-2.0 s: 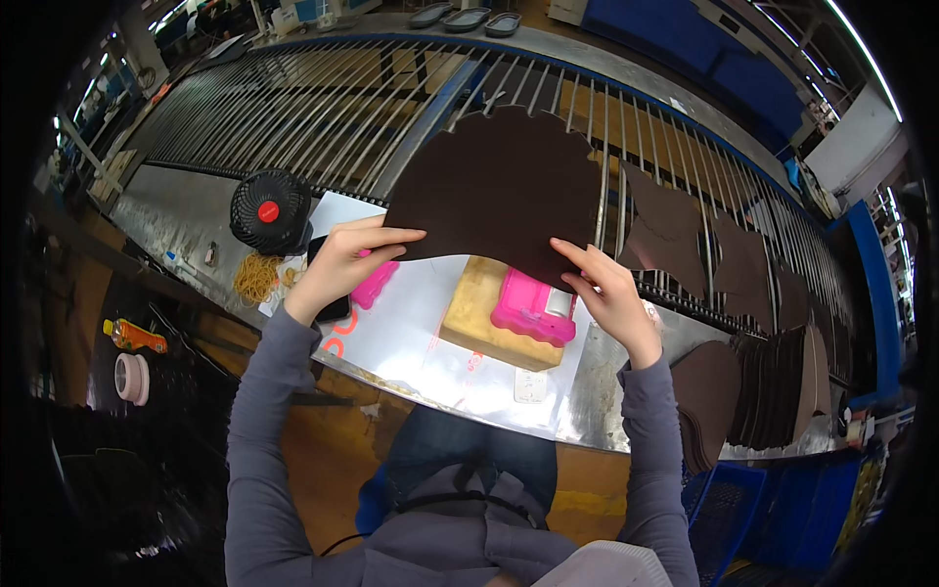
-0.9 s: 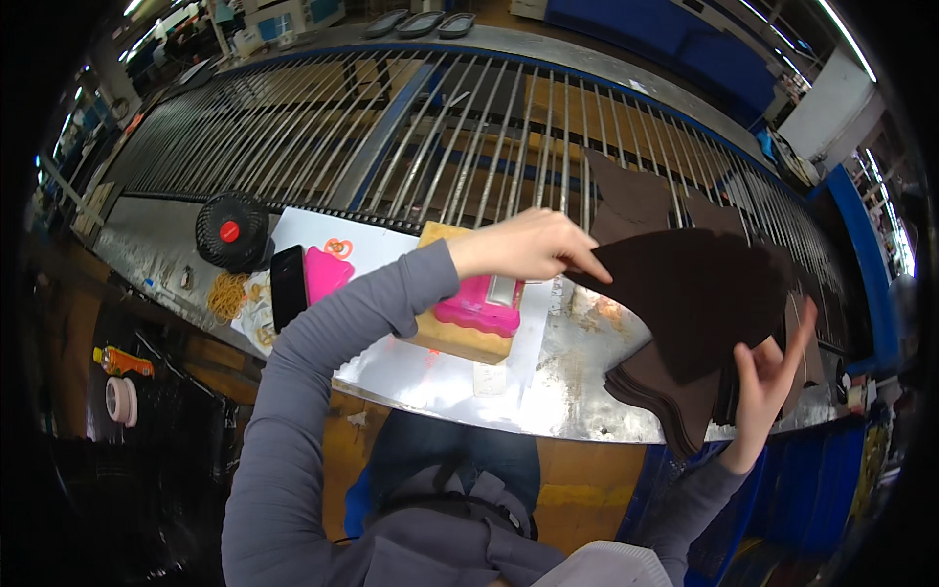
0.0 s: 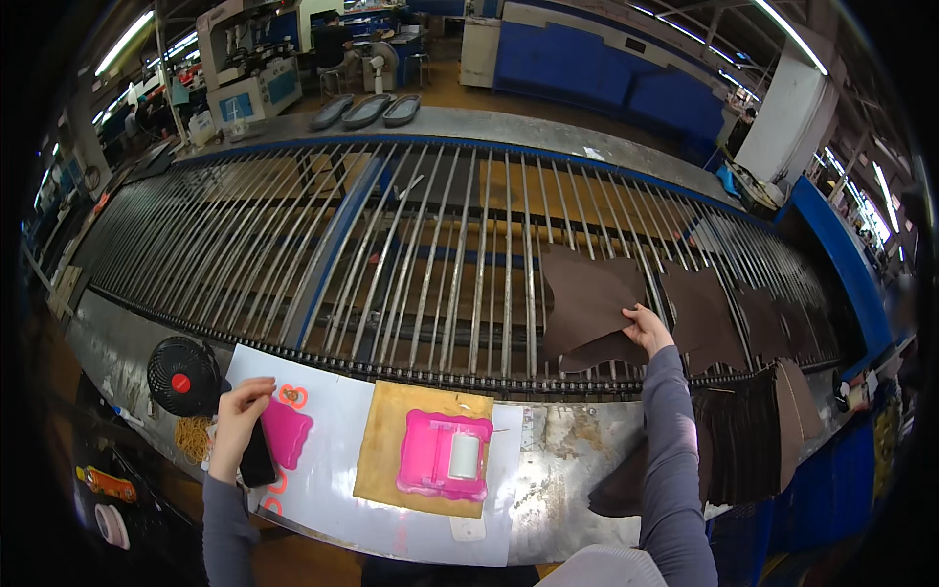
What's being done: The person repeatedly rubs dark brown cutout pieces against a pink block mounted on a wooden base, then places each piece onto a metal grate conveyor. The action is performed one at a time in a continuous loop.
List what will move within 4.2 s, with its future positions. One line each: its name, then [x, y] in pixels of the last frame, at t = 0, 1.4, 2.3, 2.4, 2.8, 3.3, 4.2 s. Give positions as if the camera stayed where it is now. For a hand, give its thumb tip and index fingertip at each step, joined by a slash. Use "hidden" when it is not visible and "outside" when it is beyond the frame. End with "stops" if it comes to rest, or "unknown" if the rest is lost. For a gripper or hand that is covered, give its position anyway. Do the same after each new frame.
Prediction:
dark brown cutout piece: [590, 301] [620, 310] stops
dark brown cutout piece: [624, 481] [650, 458] [451, 302] [387, 304] [357, 359] [361, 343] [552, 416]
left hand: [266, 402]/[273, 391] [315, 454]/[326, 440] [347, 426]/[365, 407] [305, 409]/[318, 393] [277, 405]/[288, 392] [289, 402]/[298, 387] [428, 433]/[462, 430]
right hand: [624, 309]/[635, 300] [673, 510]/[702, 494] [604, 445]/[615, 394] [533, 430]/[543, 366] [465, 429]/[459, 412] [464, 429]/[447, 420] [572, 469]/[572, 463]

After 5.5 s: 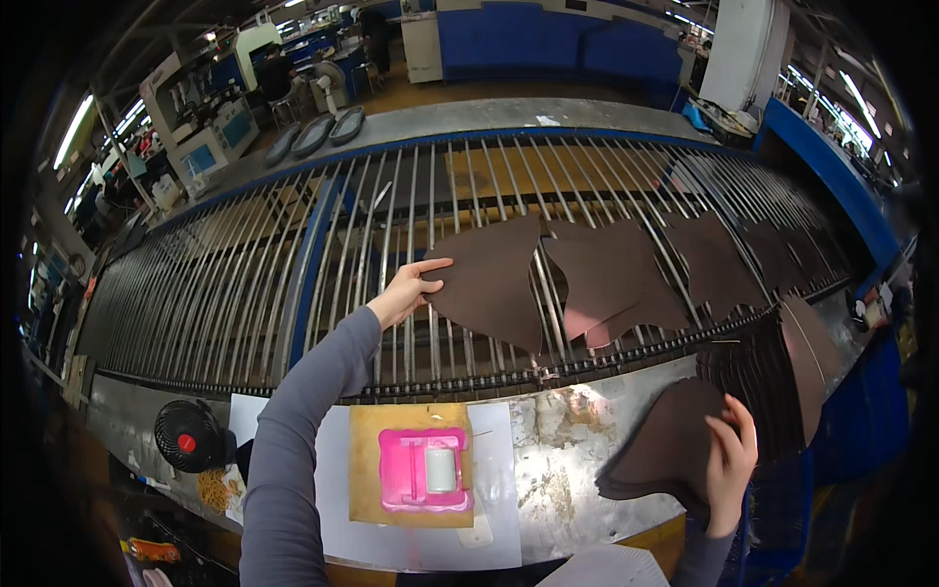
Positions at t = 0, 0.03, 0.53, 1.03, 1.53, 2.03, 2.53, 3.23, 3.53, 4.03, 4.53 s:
dark brown cutout piece: [491, 279] [493, 275] [493, 298] [493, 298] [493, 298] [493, 298] [493, 298] [493, 298] [493, 298] [493, 298] hidden
dark brown cutout piece: [672, 440] [672, 440] [672, 440] [672, 440] [689, 418] [362, 347] [343, 368] [495, 402] [569, 423] [603, 312] [505, 297]
left hand: [442, 280]/[452, 258] [444, 279]/[453, 258] [427, 297]/[428, 281] [368, 454]/[361, 424] [391, 457]/[374, 419] [300, 466]/[301, 435] [286, 451]/[292, 433] [397, 455]/[421, 443] [460, 462]/[500, 453] [513, 390]/[536, 364] [459, 331]/[468, 317]
right hand: [714, 430]/[710, 417] [719, 438]/[715, 427] [719, 470]/[724, 453] [705, 466]/[729, 454] [734, 456]/[743, 438] [542, 473]/[571, 386] [457, 446]/[437, 438] [555, 460]/[542, 454] [602, 466]/[597, 460] [716, 377]/[714, 363] [563, 324]/[563, 316]

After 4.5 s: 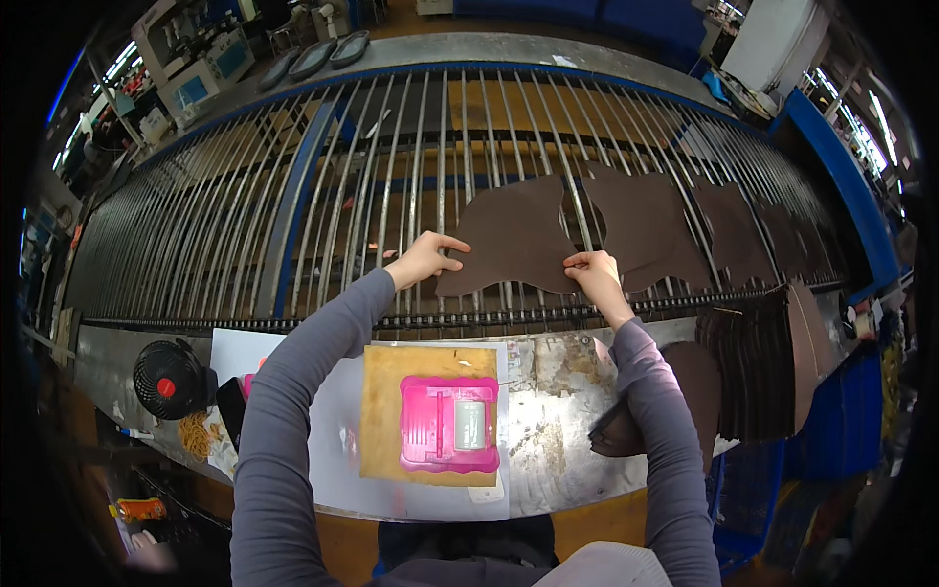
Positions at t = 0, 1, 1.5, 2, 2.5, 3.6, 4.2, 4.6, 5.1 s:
dark brown cutout piece: [511, 235] [543, 274] stops
dark brown cutout piece: [682, 389] [682, 389] [692, 393] [408, 268] [333, 302] [628, 378] [636, 316] [550, 159] [547, 193]
left hand: [459, 267]/[469, 252] [339, 385]/[354, 366] [342, 435]/[361, 416] [329, 402]/[344, 378] [276, 411]/[283, 391] [487, 415]/[540, 412] [537, 240]/[572, 234] [284, 267]/[281, 224] [272, 381]/[267, 357]
right hand: [568, 270]/[568, 261] [689, 430]/[713, 422] [732, 427]/[747, 406] [566, 406]/[542, 379] [457, 392]/[425, 373] [650, 422]/[650, 412] [698, 294]/[697, 266] [585, 184]/[581, 166] [570, 211]/[570, 210]

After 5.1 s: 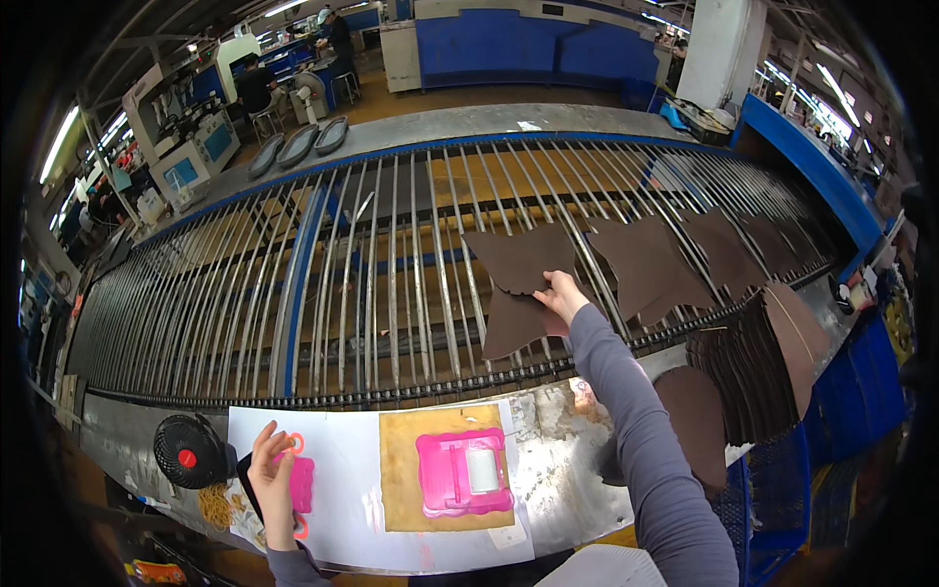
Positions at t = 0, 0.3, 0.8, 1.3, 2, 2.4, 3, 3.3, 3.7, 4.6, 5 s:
dark brown cutout piece: [521, 258] [536, 274] [536, 274] [536, 274] [536, 274] [536, 274] [536, 274] [536, 274] hidden hidden hidden
dark brown cutout piece: [693, 415] [693, 415] [693, 415] [698, 395] [354, 395] [356, 409] [545, 421] [638, 424] [668, 354] [548, 276] [563, 288]
left hand: [288, 456]/[282, 435] [303, 486]/[297, 464] [558, 565]/[579, 554] [493, 567]/[516, 557] [302, 481]/[305, 460] [304, 481]/[308, 463] [438, 465]/[466, 451] [518, 452]/[558, 444] [541, 336]/[571, 319] [257, 444]/[255, 426] [269, 458]/[269, 441]
right hand: [545, 270]/[545, 269] [604, 294]/[599, 275] [696, 446]/[715, 431] [754, 421]/[756, 397] [472, 444]/[436, 435] [471, 450]/[440, 442] [581, 449]/[574, 439] [685, 445]/[678, 438] [733, 318]/[742, 272] [566, 296]/[568, 288] [706, 397]/[710, 378]

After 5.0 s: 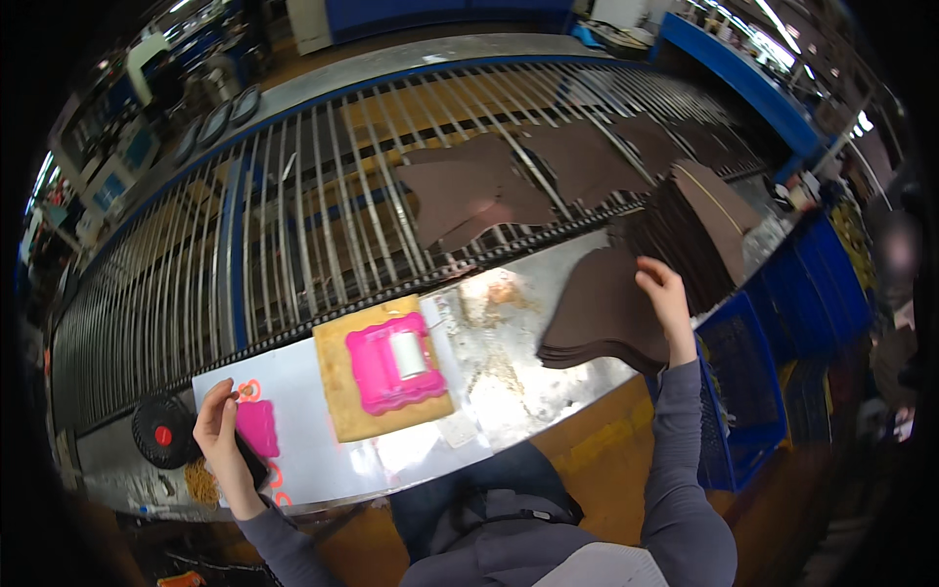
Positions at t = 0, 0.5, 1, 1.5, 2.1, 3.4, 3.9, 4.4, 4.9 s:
dark brown cutout piece: [602, 305] [603, 306] [388, 251] [252, 327] [312, 321] [393, 196] [372, 223] [382, 224] [382, 224]
left hand: [228, 402]/[226, 385] [268, 407]/[271, 392] [332, 387]/[335, 359] [254, 414]/[258, 389] [293, 390]/[303, 370] [344, 225]/[345, 191] [343, 243]/[343, 226] [303, 264]/[303, 242] [286, 367]/[290, 337]
right hand: [636, 277]/[638, 259] [644, 320]/[655, 306] [577, 253]/[567, 197] [382, 339]/[334, 320] [430, 333]/[398, 320] [566, 141]/[528, 117] [654, 336]/[668, 318] [643, 341]/[660, 318] [631, 336]/[655, 310]

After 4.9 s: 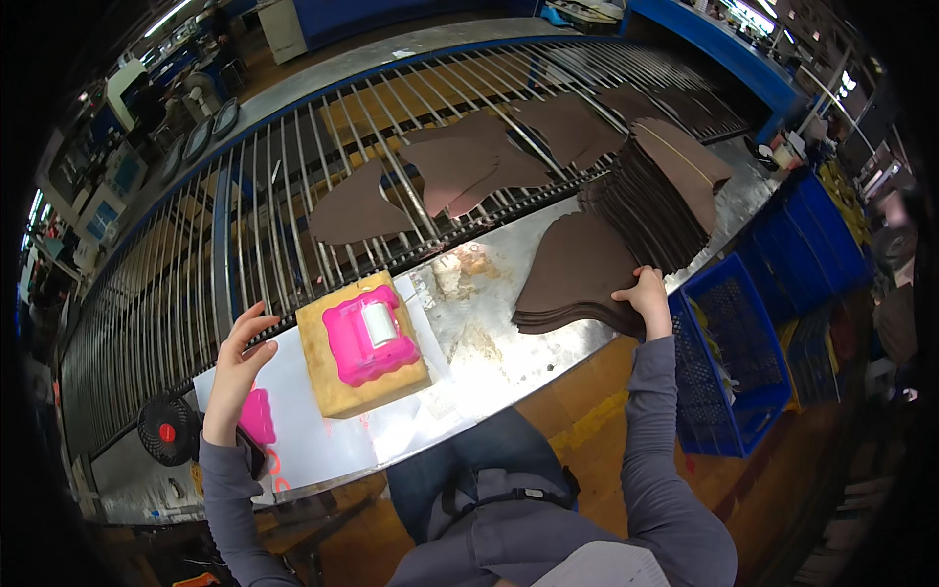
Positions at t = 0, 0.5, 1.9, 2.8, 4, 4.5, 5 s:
dark brown cutout piece: [580, 267] [579, 268] [249, 307] [420, 266] [365, 217] [376, 213] [376, 213]
left hand: [272, 348]/[275, 320] [284, 376]/[287, 349] [250, 395]/[250, 373] [351, 340]/[374, 317] [334, 268]/[338, 255] [279, 338]/[283, 323] [292, 369]/[297, 345]
right hand: [615, 300]/[638, 273] [613, 295]/[638, 267] [359, 318]/[321, 308] [494, 296]/[476, 286] [428, 218]/[425, 207] [634, 296]/[644, 276] [623, 299]/[644, 281]

